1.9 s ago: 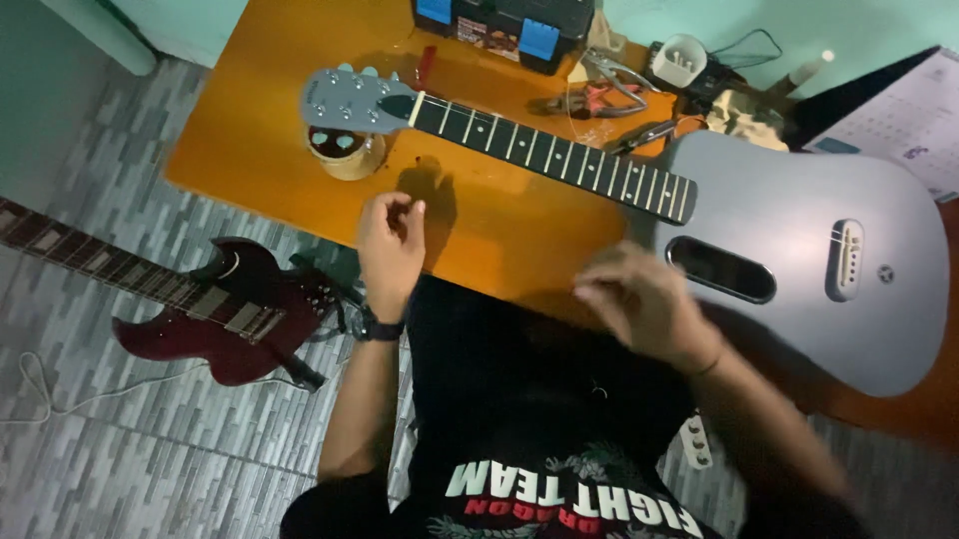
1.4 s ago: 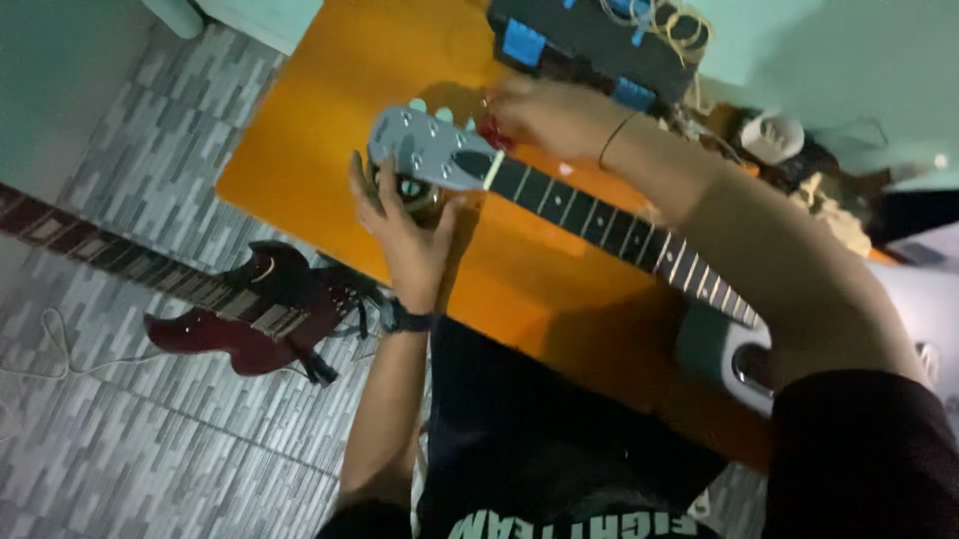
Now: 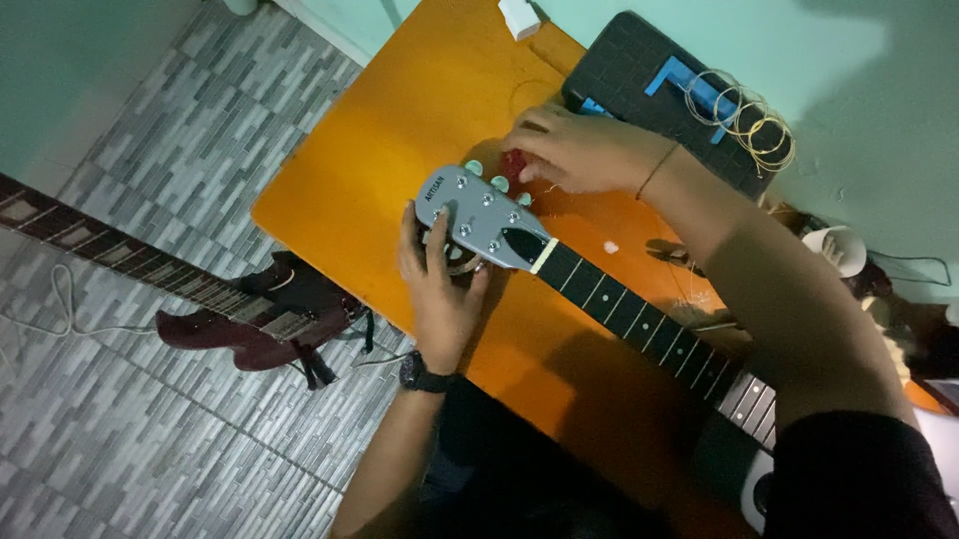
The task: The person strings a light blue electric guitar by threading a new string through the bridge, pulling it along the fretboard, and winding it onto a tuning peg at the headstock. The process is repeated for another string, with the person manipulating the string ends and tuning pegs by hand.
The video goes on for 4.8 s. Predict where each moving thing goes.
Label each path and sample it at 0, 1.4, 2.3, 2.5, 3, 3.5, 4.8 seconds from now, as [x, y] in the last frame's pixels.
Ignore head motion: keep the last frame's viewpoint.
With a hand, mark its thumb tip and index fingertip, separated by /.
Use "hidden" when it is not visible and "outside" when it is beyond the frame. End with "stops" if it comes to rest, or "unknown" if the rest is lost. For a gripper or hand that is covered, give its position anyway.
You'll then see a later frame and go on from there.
red plastic string winder: [512, 163] [508, 180] [498, 174] [508, 181] [507, 176] [502, 178] [515, 183]
right hand: [520, 176]/[499, 149] [526, 176]/[507, 178] [500, 153]/[492, 154] [541, 184]/[536, 193] [519, 165]/[500, 168] [505, 158]/[490, 156] [543, 163]/[528, 171]

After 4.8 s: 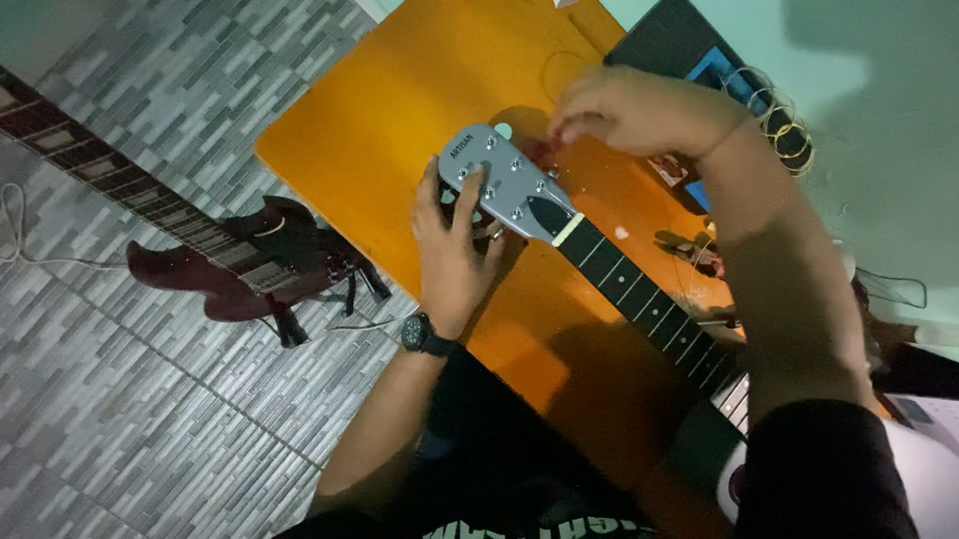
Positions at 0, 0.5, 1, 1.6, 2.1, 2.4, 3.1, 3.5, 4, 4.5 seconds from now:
red plastic string winder: [542, 150] [547, 148] [532, 136] [528, 142] [539, 137] [536, 134] [540, 148] [533, 142] [527, 130] [530, 132]
right hand: [574, 133]/[556, 141] [582, 128]/[561, 137] [538, 109]/[523, 106] [539, 131]/[534, 148] [554, 138]/[533, 145] [556, 121]/[537, 121] [556, 151]/[565, 160] [534, 135]/[528, 136] [528, 115]/[520, 110] [544, 105]/[533, 111]

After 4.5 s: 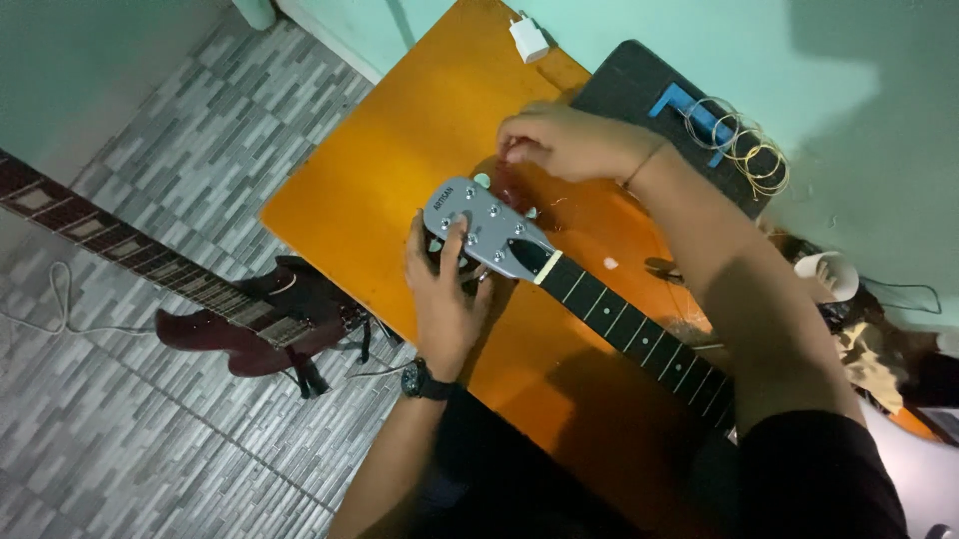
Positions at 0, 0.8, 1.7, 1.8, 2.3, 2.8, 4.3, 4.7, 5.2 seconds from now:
red plastic string winder: [505, 180] [516, 186] [509, 185] [499, 182] [509, 187] [518, 195] [502, 186] [521, 197] [520, 202]
right hand: [514, 155]/[507, 161] [516, 168]/[518, 176] [519, 161]/[513, 171] [499, 158]/[491, 164] [521, 166]/[506, 173] [519, 177]/[520, 189] [501, 166]/[493, 172] [546, 180]/[528, 196] [535, 195]/[531, 201]

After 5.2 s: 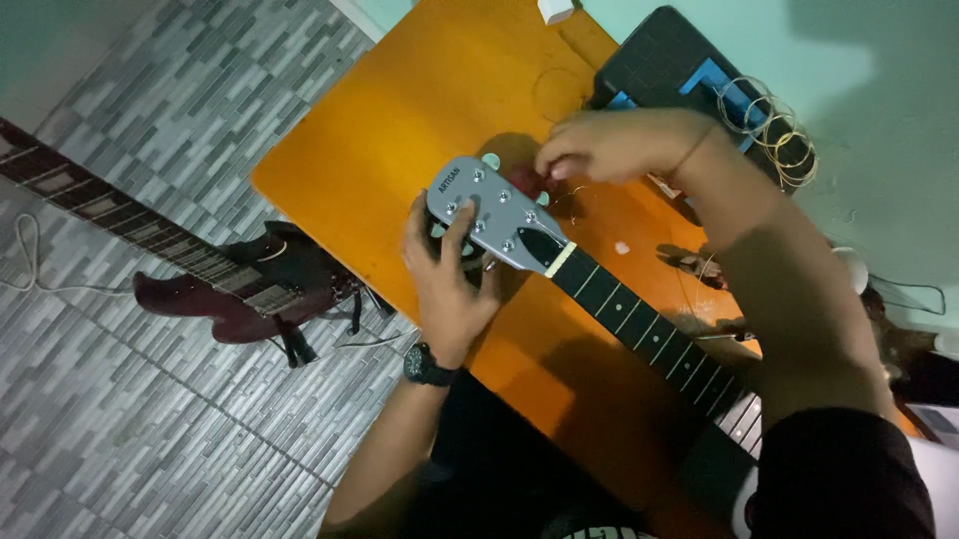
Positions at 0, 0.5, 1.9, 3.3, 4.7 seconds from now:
red plastic string winder: [535, 180] [532, 172] [537, 142] [579, 198] hidden
left hand: [498, 257]/[472, 199] [491, 262]/[470, 205] [493, 260]/[469, 209] [490, 265]/[469, 204] [477, 269]/[472, 215]
right hand: [553, 173]/[547, 179] [549, 168]/[525, 167] [569, 132]/[546, 113] [608, 191]/[593, 183] [534, 227]/[530, 226]

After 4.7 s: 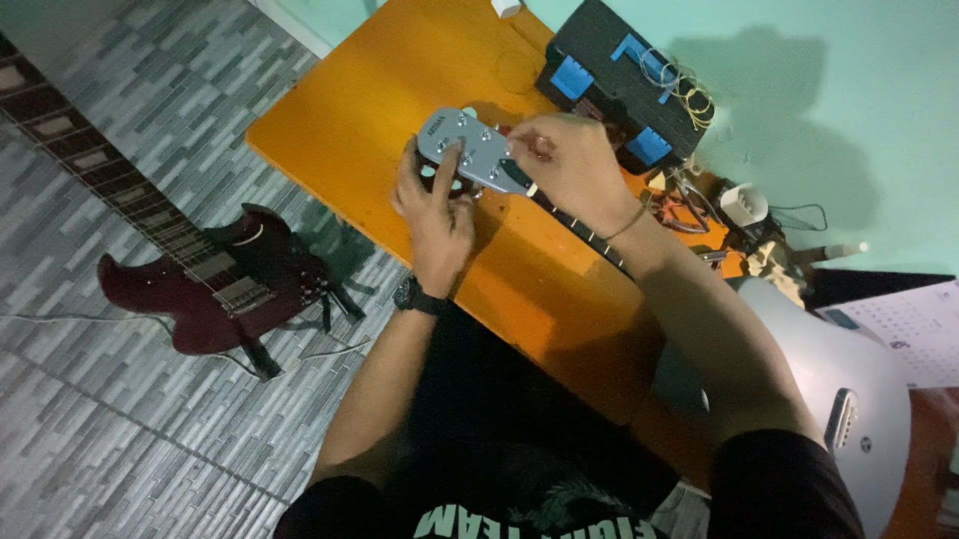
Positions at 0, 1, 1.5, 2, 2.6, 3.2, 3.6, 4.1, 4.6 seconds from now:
thin metal guitar string: [511, 142] [738, 393] [802, 469] [801, 475] [783, 479] [772, 474] [774, 474] [768, 528] [741, 529]
left hand: [464, 197]/[459, 144] [732, 380]/[726, 384] [814, 457]/[799, 459] [809, 469]/[795, 475] [804, 467]/[791, 479] [783, 485]/[777, 487] [774, 495]/[766, 495] [782, 529]/outside outside
right hand: [514, 140]/[510, 143] [747, 389]/[743, 388] [800, 470]/[788, 467] [792, 468]/[804, 475] [766, 468]/[781, 475] [760, 461]/[771, 479] [775, 463]/[780, 470] [744, 506]/[751, 519] [699, 519]/[709, 521]

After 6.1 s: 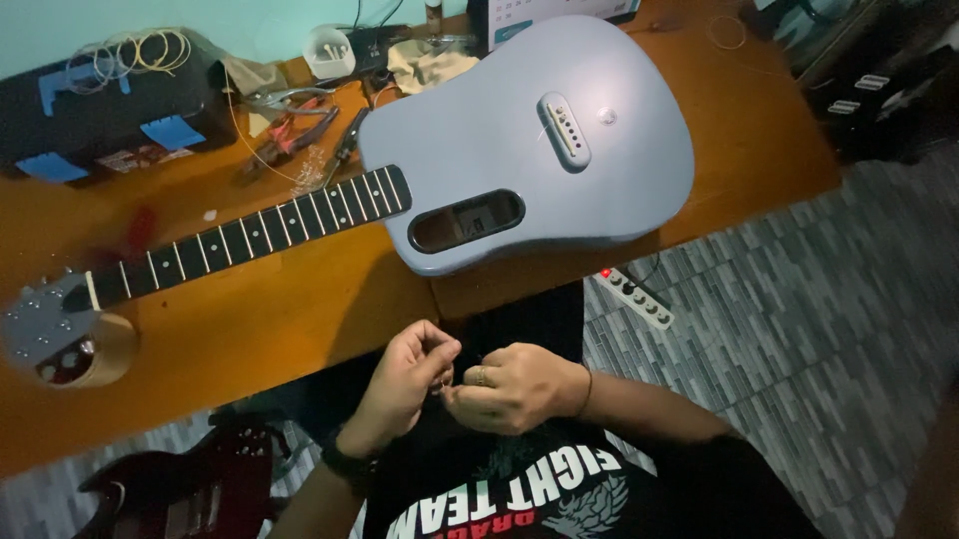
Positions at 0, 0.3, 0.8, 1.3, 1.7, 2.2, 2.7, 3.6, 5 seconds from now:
thin metal guitar string: [448, 377] [462, 345] [457, 349] [447, 374] [352, 259] [300, 230] [239, 224] [521, 77] [554, 82]
black-handled needle-nose pliers: [346, 142] [346, 142] [346, 142] [346, 142] [346, 142] [346, 142] [339, 145] [636, 94] [633, 119]
left hand: [455, 343]/[453, 347] [449, 361]/[450, 359] [463, 387]/[448, 378] [433, 354]/[429, 353] [298, 279]/[282, 246] [255, 296]/[258, 283] [231, 292]/[239, 291] [555, 133]/[544, 121] [563, 106]/[556, 102]
right hand: [451, 394]/[453, 409] [470, 364]/[468, 361] [475, 359]/[473, 359] [456, 386]/[456, 391] [508, 272]/[502, 254] [393, 81]/[378, 79] [362, 128]/[360, 126] [625, 101]/[616, 97] [578, 108]/[589, 121]

